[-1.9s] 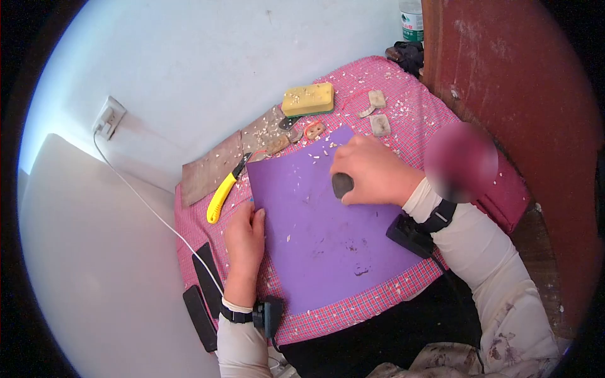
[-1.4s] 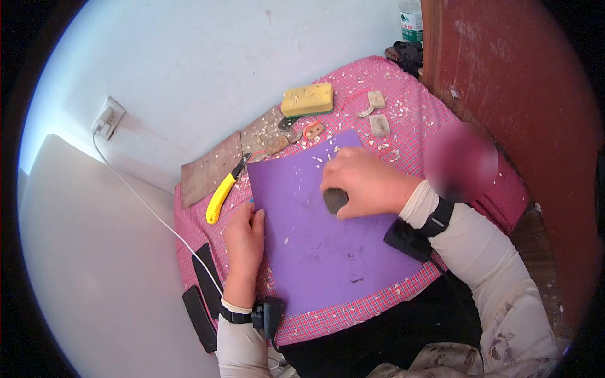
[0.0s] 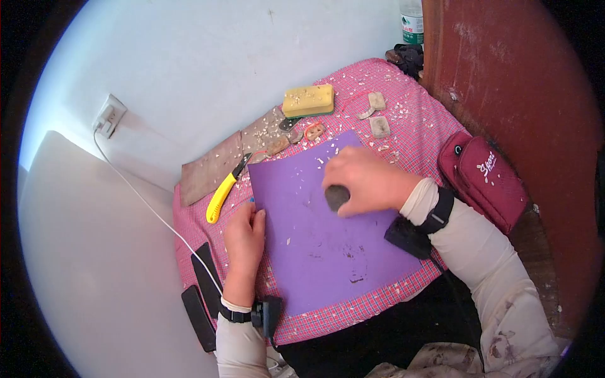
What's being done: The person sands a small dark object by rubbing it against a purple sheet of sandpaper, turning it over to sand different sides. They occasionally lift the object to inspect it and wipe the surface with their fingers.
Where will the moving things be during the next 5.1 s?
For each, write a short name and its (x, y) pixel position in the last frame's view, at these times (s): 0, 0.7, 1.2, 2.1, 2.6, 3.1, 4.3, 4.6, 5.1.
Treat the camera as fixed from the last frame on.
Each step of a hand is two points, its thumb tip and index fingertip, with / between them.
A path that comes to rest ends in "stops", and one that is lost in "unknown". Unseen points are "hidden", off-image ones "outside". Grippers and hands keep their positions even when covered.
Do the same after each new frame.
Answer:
small dark stone: (337, 197) (338, 192) (334, 150) (328, 204) (333, 189) (335, 189) (332, 197) stops
right hand: (345, 203)/(335, 185) (346, 204)/(335, 187) (345, 131)/(310, 143) (334, 215)/(320, 198) (343, 201)/(330, 181) (339, 201)/(333, 177) (338, 212)/(329, 187) (339, 209)/(331, 186) (341, 211)/(333, 189)

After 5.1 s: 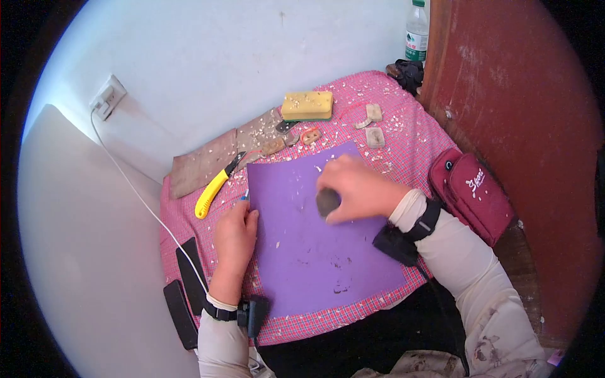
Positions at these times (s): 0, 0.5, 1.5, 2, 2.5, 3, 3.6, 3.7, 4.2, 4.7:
small dark stone: (328, 201) (336, 186) (334, 186) (324, 206) (337, 182) (326, 203) (325, 207) (331, 191) stops
right hand: (332, 216)/(326, 193) (336, 206)/(333, 182) (336, 198)/(334, 174) (331, 216)/(324, 193) (339, 193)/(338, 171) (332, 215)/(325, 193) (330, 220)/(323, 197) (335, 206)/(330, 184) (333, 212)/(326, 187) (331, 211)/(326, 186)

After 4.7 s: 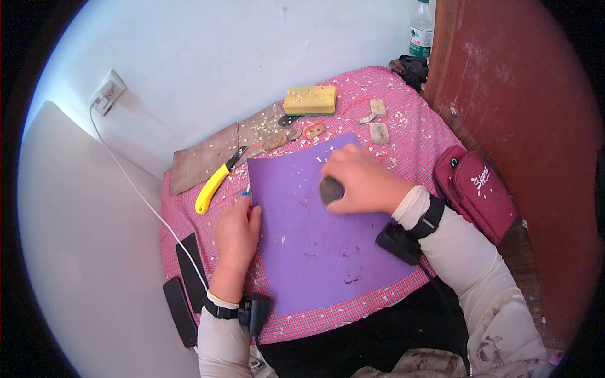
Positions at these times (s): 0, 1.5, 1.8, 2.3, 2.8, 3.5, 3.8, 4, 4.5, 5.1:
small dark stone: (331, 190) (327, 199) (335, 184) (329, 199) (336, 188) (328, 203) (332, 195) (337, 185) (327, 208) (332, 191)
right hand: (334, 207)/(329, 182) (334, 213)/(326, 188) (340, 198)/(335, 172) (334, 219)/(328, 196) (340, 201)/(334, 176) (335, 213)/(327, 191) (336, 206)/(331, 183) (339, 201)/(334, 178) (334, 219)/(323, 197) (337, 198)/(334, 175)

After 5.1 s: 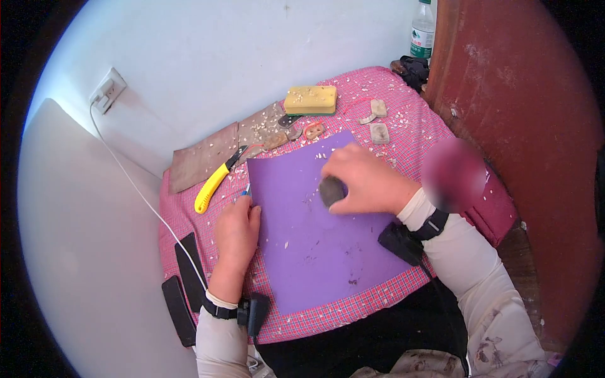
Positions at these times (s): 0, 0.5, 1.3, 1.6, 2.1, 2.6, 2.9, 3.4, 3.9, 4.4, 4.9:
small dark stone: (332, 191) (332, 192) (333, 191) (339, 184) (328, 204) (337, 183) (340, 180) (327, 208) (340, 181) (330, 207) (339, 182)
right hand: (337, 198)/(334, 176) (339, 207)/(329, 182) (337, 205)/(331, 180) (342, 195)/(339, 171) (335, 217)/(328, 194) (342, 193)/(341, 169) (342, 191)/(340, 167) (335, 216)/(328, 192) (341, 191)/(338, 168) (337, 214)/(328, 190) (343, 194)/(339, 170)

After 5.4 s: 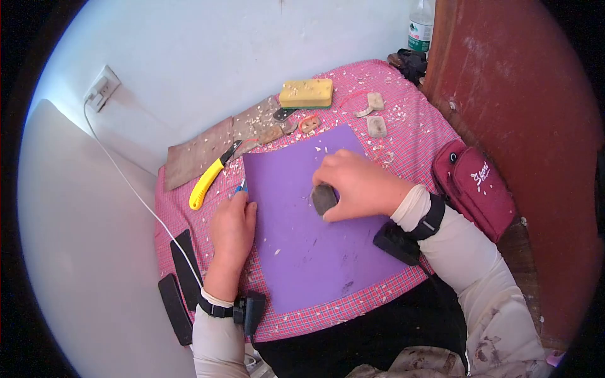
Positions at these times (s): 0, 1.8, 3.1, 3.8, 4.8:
small dark stone: (324, 199) (335, 176) (335, 175) (331, 183) (330, 169)
right hand: (332, 212)/(324, 189) (339, 187)/(335, 163) (336, 189)/(335, 163) (336, 195)/(330, 171) (328, 179)/(327, 163)

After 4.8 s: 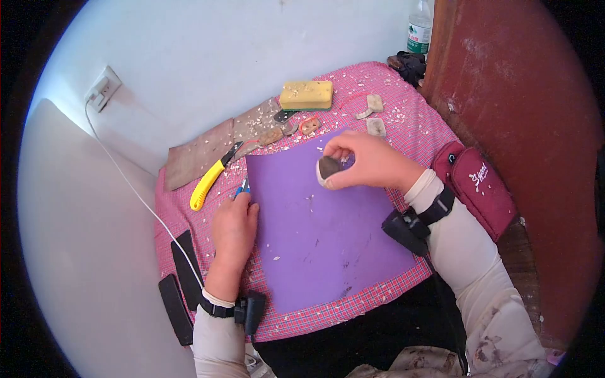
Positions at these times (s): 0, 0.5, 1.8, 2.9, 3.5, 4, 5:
small dark stone: (330, 170) (328, 156) (334, 182) (323, 207) (333, 186) (324, 209) (331, 192)
right hand: (328, 180)/(327, 164) (342, 145)/(313, 144) (334, 199)/(327, 177) (330, 215)/(318, 193) (338, 199)/(327, 173) (329, 221)/(317, 200) (337, 202)/(327, 177)

